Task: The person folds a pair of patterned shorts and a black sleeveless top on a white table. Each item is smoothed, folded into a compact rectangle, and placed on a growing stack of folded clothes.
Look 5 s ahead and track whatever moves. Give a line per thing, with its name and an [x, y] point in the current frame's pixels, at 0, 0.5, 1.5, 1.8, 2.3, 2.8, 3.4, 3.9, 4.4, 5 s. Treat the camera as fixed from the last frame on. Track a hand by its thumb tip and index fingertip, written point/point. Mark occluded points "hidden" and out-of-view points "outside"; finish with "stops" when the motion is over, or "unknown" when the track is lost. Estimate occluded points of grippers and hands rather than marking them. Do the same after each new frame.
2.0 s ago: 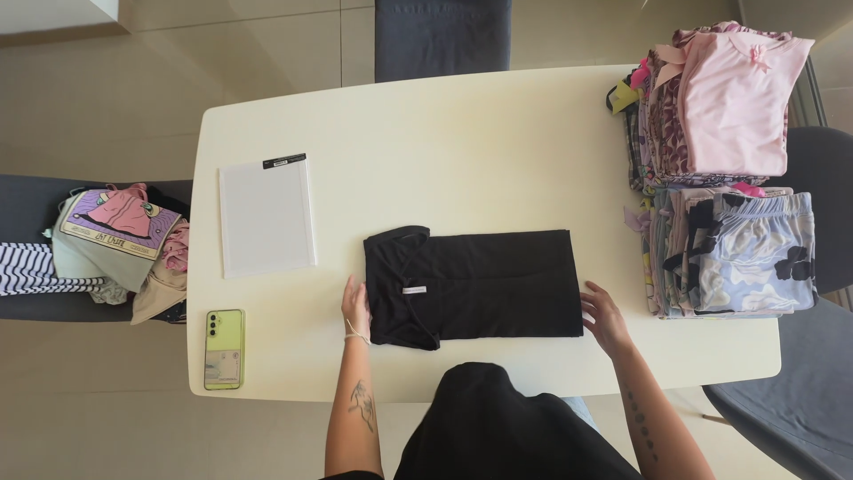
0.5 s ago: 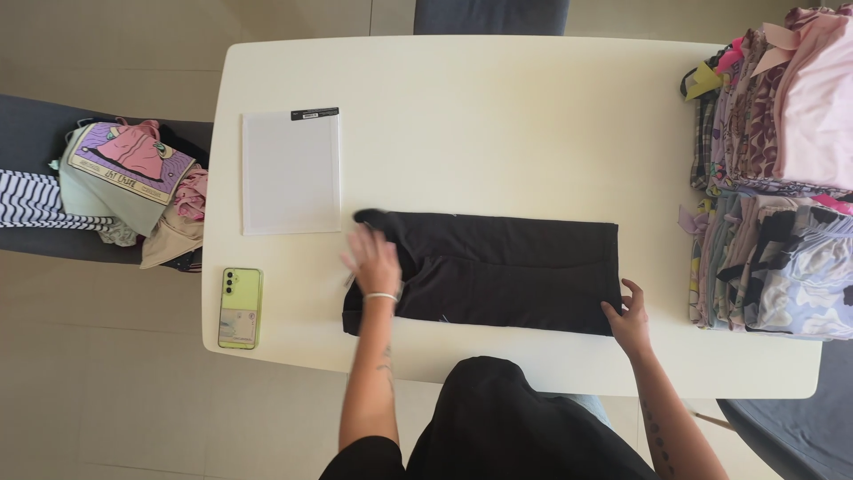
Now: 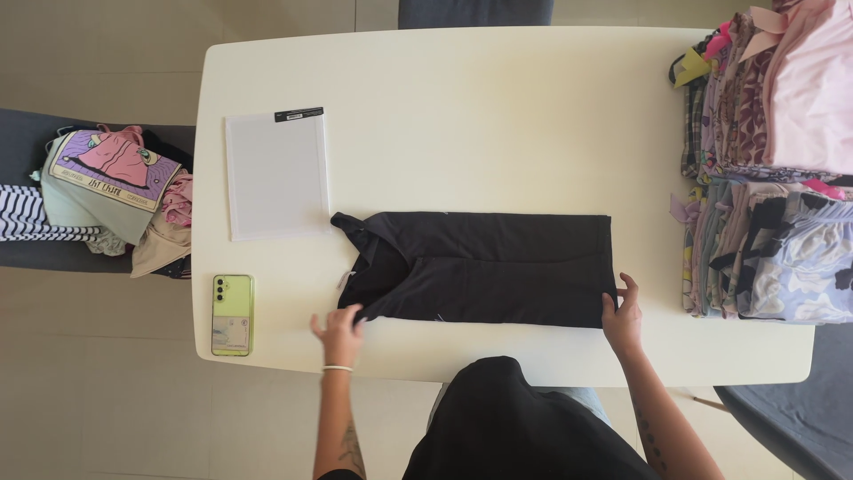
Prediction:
black sleeveless top with script lettering: [480, 268] [475, 268] [480, 287] [481, 287] [481, 289] [482, 289] [482, 291] [482, 288] [476, 292] [480, 275]
left hand: [366, 319]/[361, 299] [419, 282]/[411, 255] [427, 284]/[427, 270] [418, 281]/[421, 270] [407, 273]/[414, 264] [411, 285]/[414, 278] [441, 280]/[439, 271] [441, 252]/[436, 226] [432, 371]/[440, 365] [413, 314]/[415, 309]
right hand: [607, 295]/[622, 275] [583, 284]/[590, 252] [580, 293]/[579, 278] [584, 287]/[582, 282] [595, 280]/[593, 275] [610, 282]/[607, 278] [580, 282]/[586, 284] [555, 268]/[572, 228] [580, 370]/[586, 353] [608, 311]/[610, 304]

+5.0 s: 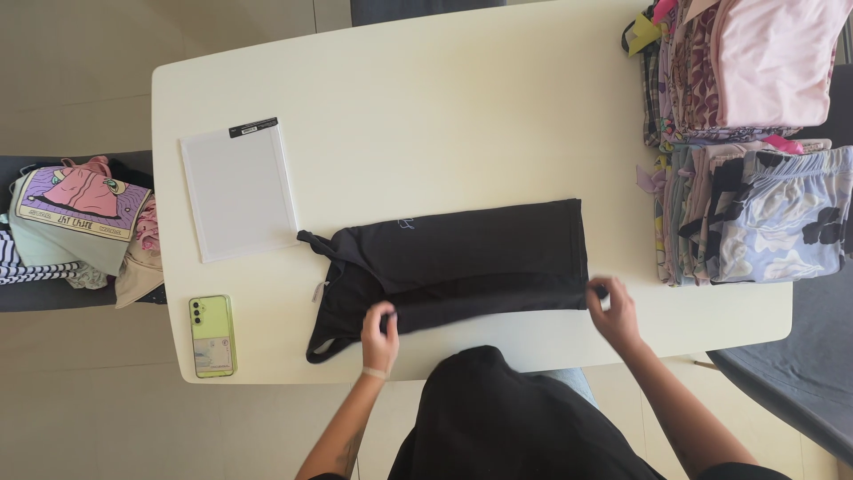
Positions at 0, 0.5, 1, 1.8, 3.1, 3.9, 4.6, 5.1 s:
left hand: [392, 314]/[393, 308] [397, 256]/[388, 253] [399, 256]/[387, 240] [391, 273]/[380, 262] [347, 236]/[321, 208] [300, 229]/[302, 232] [325, 309]/[316, 280] [315, 328]/[310, 314]
right hand: [586, 289]/[587, 282] [578, 250]/[588, 235] [575, 249]/[590, 233] [583, 266]/[595, 257] [588, 249]/[595, 241] [587, 253]/[594, 246] [576, 252]/[582, 247] [591, 252]/[594, 246]

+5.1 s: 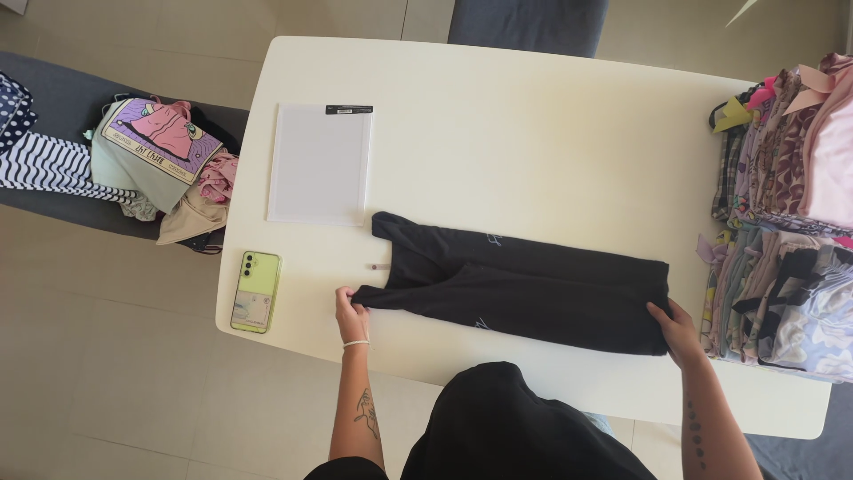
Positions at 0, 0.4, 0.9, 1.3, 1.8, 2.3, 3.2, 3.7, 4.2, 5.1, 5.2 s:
black sleeveless top with script lettering: [520, 287] [523, 293] [447, 278] [434, 270] [439, 276] [509, 233] [521, 260] [522, 258] [524, 256] [532, 235] [532, 231]
left hand: [355, 305]/[355, 291] [374, 314]/[362, 302] [362, 313]/[351, 301] [369, 307]/[361, 297] [438, 315]/[432, 291] [466, 233]/[482, 229] [478, 269]/[472, 258] [486, 262]/[476, 250] [501, 259]/[490, 258] [510, 241]/[493, 198] [499, 234]/[488, 189]
right hand: [645, 300]/[646, 295] [648, 305]/[652, 287] [458, 264]/[480, 218] [428, 285]/[425, 255] [475, 296]/[489, 278] [514, 289]/[494, 251] [567, 289]/[576, 276] [560, 275]/[571, 267] [570, 271]/[568, 273] [572, 239]/[587, 207] [569, 222]/[582, 192]

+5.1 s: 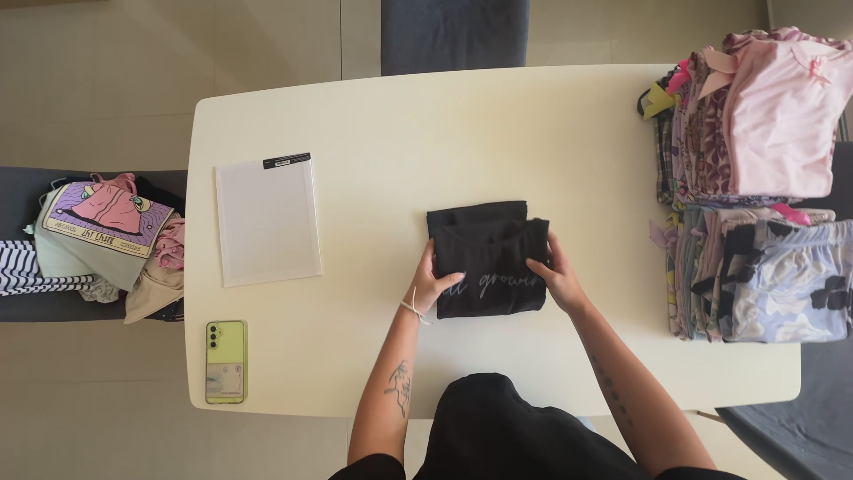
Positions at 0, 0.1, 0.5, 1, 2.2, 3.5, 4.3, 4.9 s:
black sleeveless top with script lettering: [488, 263] [488, 257] [485, 249] [481, 248] [478, 254] [484, 255] [512, 293] [753, 342]
left hand: [466, 274]/[443, 232] [456, 265]/[438, 221] [444, 240]/[424, 215] [436, 245]/[430, 227] [446, 285]/[432, 274] [460, 255]/[441, 233] [486, 301]/[460, 268] [696, 323]/[670, 276]
right hand: [527, 260]/[536, 224] [521, 243]/[529, 210] [528, 218]/[537, 199] [526, 229]/[524, 225] [533, 258]/[532, 249] [503, 237]/[510, 204] [537, 280]/[537, 275] [800, 347]/[800, 315]

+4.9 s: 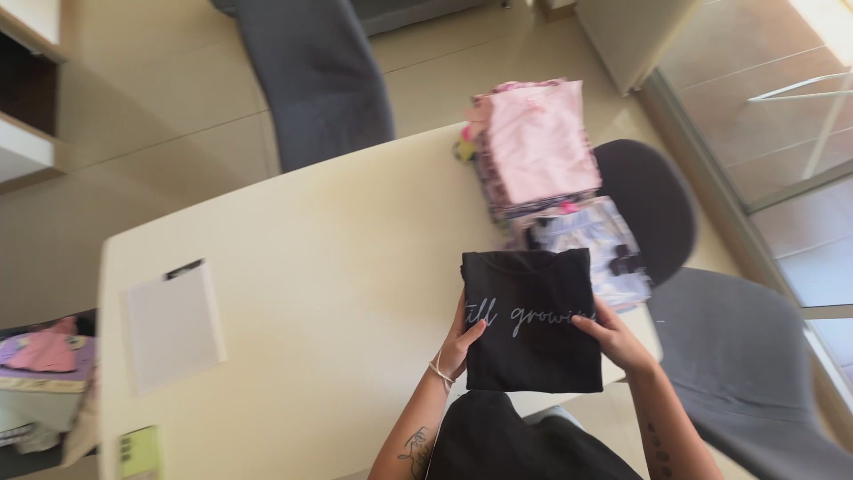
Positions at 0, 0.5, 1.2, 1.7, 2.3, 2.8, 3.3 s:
black sleeveless top with script lettering: [530, 320] [596, 256] [595, 253] [596, 252] [604, 254] [588, 255] [607, 256]
left hand: [481, 316]/[463, 284] [563, 264]/[531, 237] [568, 239]/[530, 221] [542, 227]/[537, 228] [572, 226]/[565, 201] [562, 230]/[553, 204] [557, 242]/[540, 218]
right hand: [572, 314]/[566, 287] [630, 237]/[627, 226] [629, 231]/[620, 234] [635, 222]/[625, 225] [598, 225]/[590, 200] [586, 232]/[580, 205] [611, 224]/[606, 206]

